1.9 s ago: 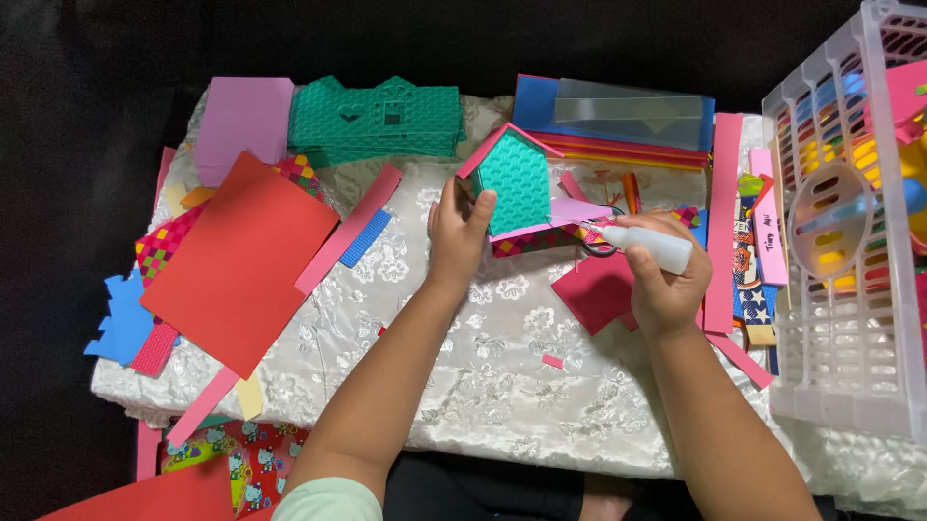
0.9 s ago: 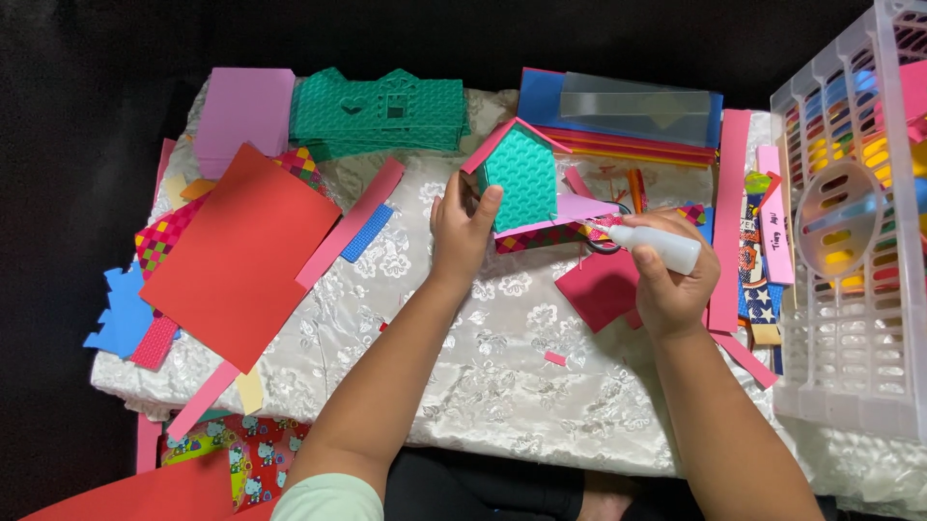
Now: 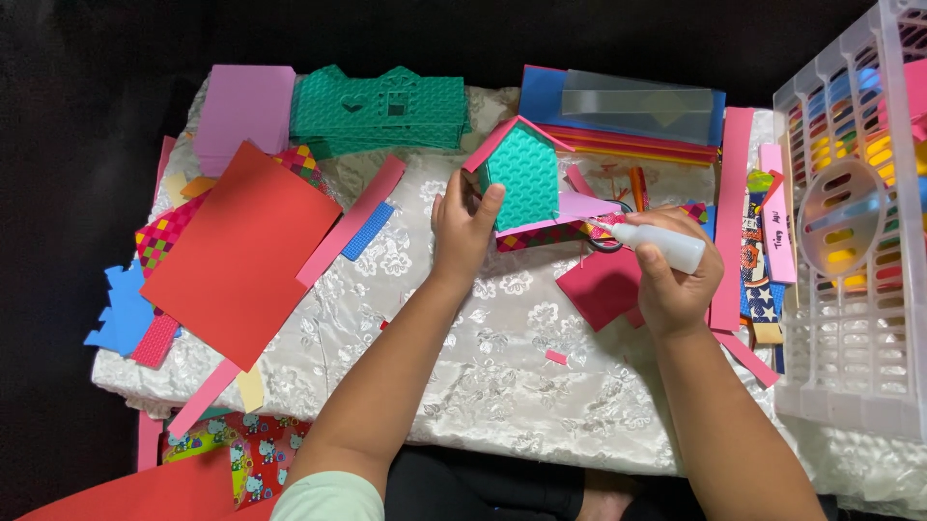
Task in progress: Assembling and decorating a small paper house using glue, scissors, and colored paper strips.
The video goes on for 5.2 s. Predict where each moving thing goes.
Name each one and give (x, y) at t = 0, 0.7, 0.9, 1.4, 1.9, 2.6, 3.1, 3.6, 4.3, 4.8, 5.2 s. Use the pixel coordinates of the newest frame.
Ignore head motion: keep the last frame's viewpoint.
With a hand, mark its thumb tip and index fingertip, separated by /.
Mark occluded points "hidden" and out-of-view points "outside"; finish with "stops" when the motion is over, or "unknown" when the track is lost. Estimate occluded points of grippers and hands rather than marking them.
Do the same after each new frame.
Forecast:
small teal paper house with pink roof and base: (523, 179) (520, 179) (517, 179) (513, 177) (511, 176) (508, 175) (508, 174) (510, 175) (508, 176) (487, 164) (481, 159)
white glue bottle: (663, 245) (663, 246) (664, 249) (671, 243) (691, 236) (724, 228) (716, 228) (683, 240) (652, 246) (724, 177) (699, 181)
left hand: (504, 182)/(486, 182) (502, 182)/(486, 179) (498, 182)/(485, 178) (495, 179)/(486, 180) (493, 179)/(485, 184) (482, 185)/(481, 170) (483, 184)/(478, 166) (491, 179)/(483, 186) (490, 178)/(484, 177) (457, 171)/(469, 175) (441, 168)/(467, 159)
right hand: (641, 243)/(632, 224) (638, 243)/(630, 223) (639, 244)/(630, 226) (649, 239)/(641, 223) (668, 228)/(664, 214) (709, 224)/(707, 204) (698, 225)/(699, 206) (662, 234)/(654, 220) (630, 243)/(624, 227) (714, 186)/(752, 174) (692, 186)/(715, 163)

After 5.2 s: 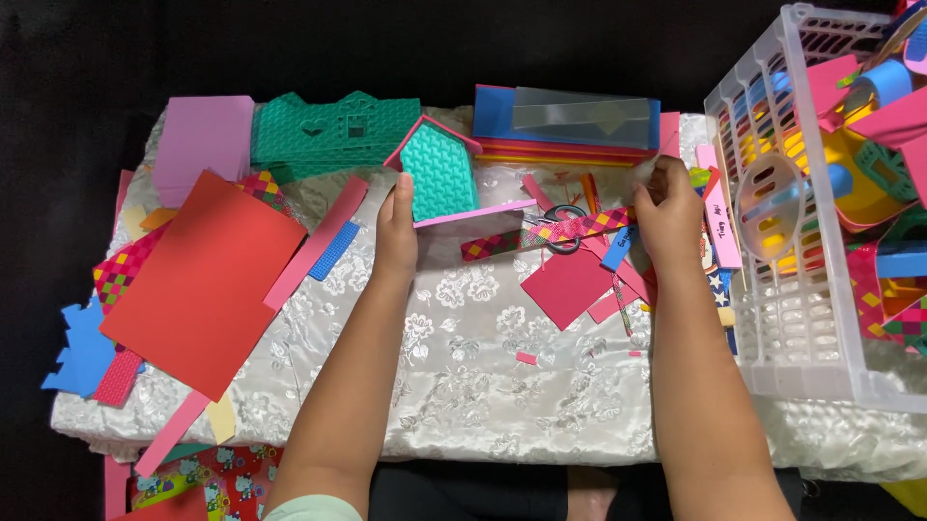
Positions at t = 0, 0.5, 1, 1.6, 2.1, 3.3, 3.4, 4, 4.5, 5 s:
small teal paper house with pink roof and base: (439, 174) (411, 165) (382, 161) (459, 211) (500, 236) stops
multicolored diamond-patterned strip: (568, 230) (570, 231) (577, 210) (656, 277) (686, 305) (623, 325) (628, 328) (626, 330) (613, 331) (628, 322)
left hand: (400, 184)/(425, 175) (361, 171)/(396, 160) (323, 176)/(368, 150) (414, 192)/(452, 187) (462, 211)/(480, 223) (462, 206)/(480, 211) stops
right hand: (636, 187)/(654, 164) (664, 215)/(655, 199) (663, 224)/(663, 216) (662, 185)/(662, 149) (569, 256)/(585, 238) (533, 287)/(518, 274) (538, 288)/(526, 269) (538, 275)/(526, 260) (528, 296)/(510, 271) (533, 300)/(516, 271)

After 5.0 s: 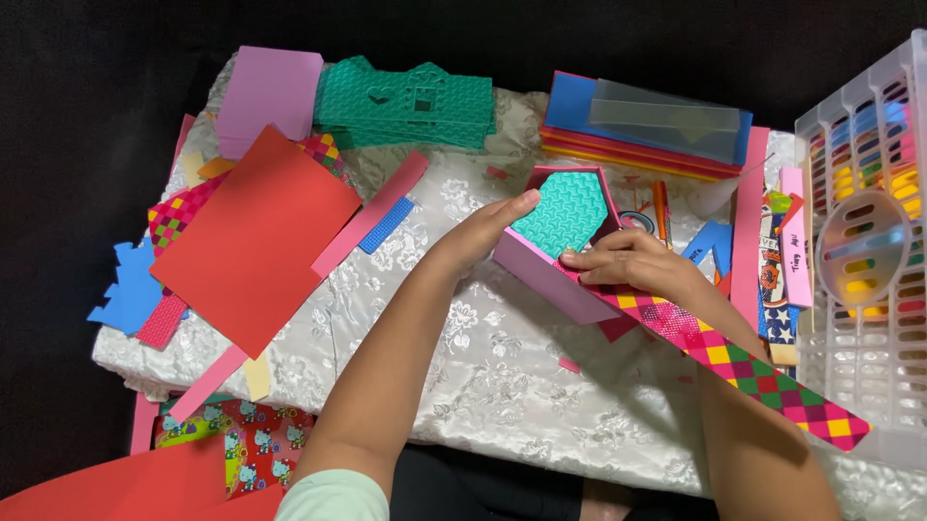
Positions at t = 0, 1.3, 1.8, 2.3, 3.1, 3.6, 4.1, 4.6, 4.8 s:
small teal paper house with pink roof and base: (558, 226) (557, 224) (556, 222) (556, 223) (556, 222) (519, 165) (531, 175) (567, 200) (571, 202)
multicolored diamond-patterned strip: (710, 347) (690, 350) (683, 341) (679, 342) (676, 342) (669, 215) (698, 204) (778, 208) (755, 211)
left hand: (532, 193)/(541, 203) (522, 198)/(535, 203) (521, 197)/(533, 202) (519, 195)/(532, 204) (521, 196)/(535, 200) (472, 164)/(505, 164) (491, 185)/(520, 180) (543, 253)/(531, 170) (549, 258)/(535, 175)
right hand: (588, 304)/(575, 271) (591, 289)/(567, 266) (595, 279)/(612, 280) (596, 274)/(595, 260) (579, 275)/(577, 265) (680, 251)/(693, 202) (606, 251)/(621, 218) (602, 278)/(692, 190) (608, 261)/(703, 195)

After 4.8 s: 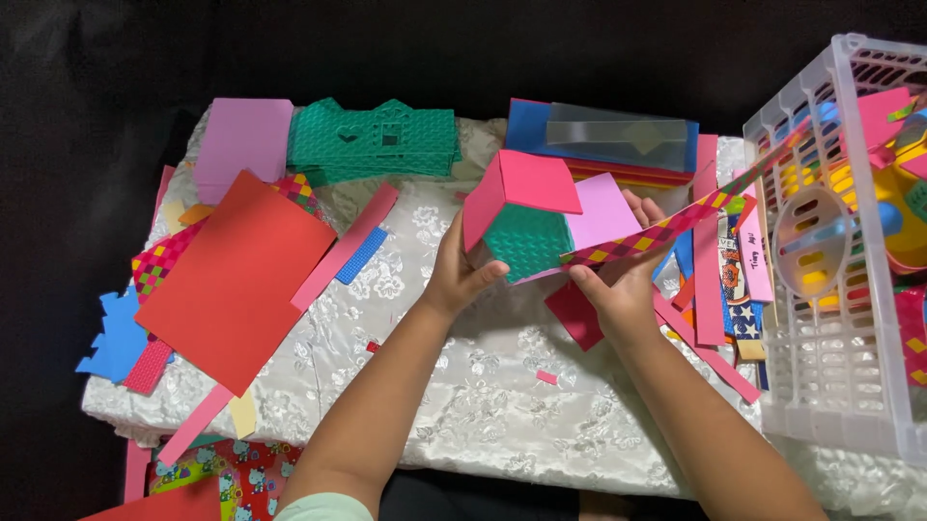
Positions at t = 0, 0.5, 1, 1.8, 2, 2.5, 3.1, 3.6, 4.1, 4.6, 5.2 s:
small teal paper house with pink roof and base: (530, 217) (534, 218) (534, 217) (492, 189) (522, 203) (548, 228) stops
multicolored diamond-patterned strip: (695, 213) (705, 210) (722, 214) (689, 180) (667, 149) (605, 140) (617, 139) (595, 141) (598, 142) (577, 129) (608, 140)
left hand: (513, 271)/(495, 195) (515, 267)/(503, 202) (506, 261)/(501, 200) (437, 192)/(484, 190) (471, 193)/(505, 200) (500, 234)/(503, 192) (508, 240)/(518, 208) (508, 241)/(519, 219) (509, 240)/(508, 237) (510, 241)/(512, 237) (514, 245)/(516, 237)
right hand: (570, 270)/(651, 202) (579, 267)/(650, 203) (602, 264)/(668, 198) (613, 234)/(637, 198) (634, 226)/(635, 216) (622, 233)/(619, 225) (629, 230)/(625, 223) (621, 229)/(619, 222) stops

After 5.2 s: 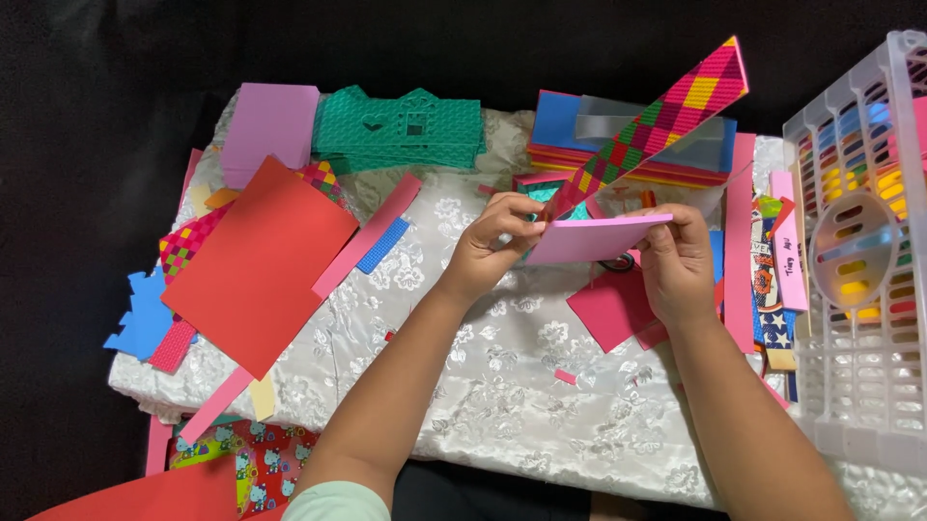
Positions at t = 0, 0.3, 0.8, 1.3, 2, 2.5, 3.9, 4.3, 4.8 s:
small teal paper house with pink roof and base: (574, 224) (574, 225) (570, 227) (548, 244) (530, 211) (530, 209) (528, 209) (531, 211) (535, 203)
white glue bottle: hidden hidden hidden (700, 204) hidden hidden hidden (710, 205) (732, 204)
multicolored diamond-patterned strip: (649, 130) (647, 129) (626, 139) (539, 218) (615, 232) (601, 224) (599, 231) (605, 229) (581, 209)
left hand: (543, 238)/(546, 230) (543, 237)/(545, 227) (540, 240)/(536, 233) (515, 247)/(520, 235) (513, 252)/(506, 238) (516, 246)/(504, 239) (504, 250)/(501, 239) (508, 250)/(517, 237) (509, 240)/(515, 225)
right hand: (657, 222)/(651, 215) (658, 224)/(652, 215) (657, 230)/(649, 222) (624, 245)/(616, 242) (617, 257)/(607, 245) (619, 262)/(624, 243) (707, 203)/(758, 177) (690, 210)/(701, 185) (739, 206)/(783, 179)

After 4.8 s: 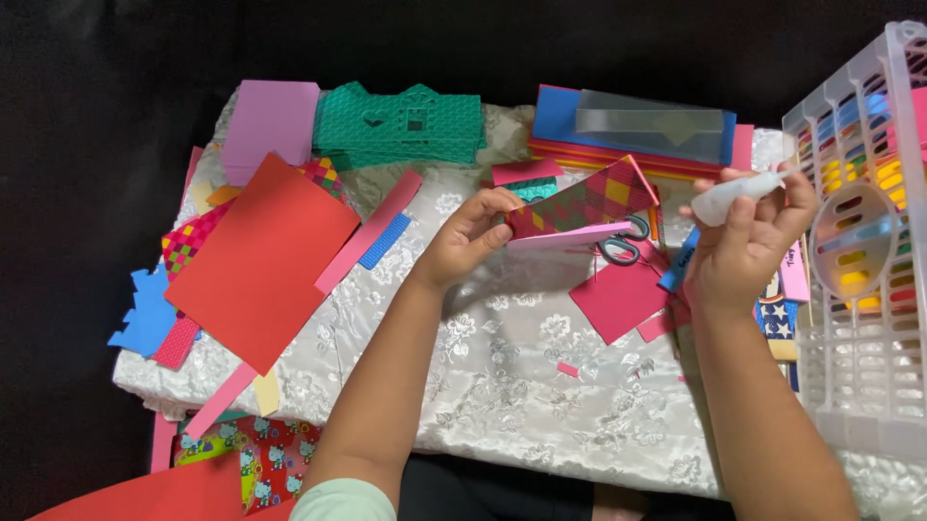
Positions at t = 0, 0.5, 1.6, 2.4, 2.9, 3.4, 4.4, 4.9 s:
white glue bottle: (734, 195) (674, 169) (617, 200) (618, 202) (618, 203) (631, 199) (682, 179) (708, 171)
multicolored diamond-patterned strip: (582, 201) (424, 256) (411, 271) stops
left hand: (510, 234)/(516, 218) (487, 235)/(499, 226) (485, 236)/(498, 227) (487, 232)/(499, 227) (485, 225)/(498, 228) (489, 236)/(498, 228) (501, 239)/(495, 234) (499, 241)/(494, 236)
right hand: (741, 197)/(786, 170) (680, 172)/(671, 150) (597, 213)/(602, 207) (598, 214)/(601, 209) (596, 214)/(598, 211) (607, 210)/(615, 205) (667, 191)/(675, 175) (693, 185)/(701, 167)

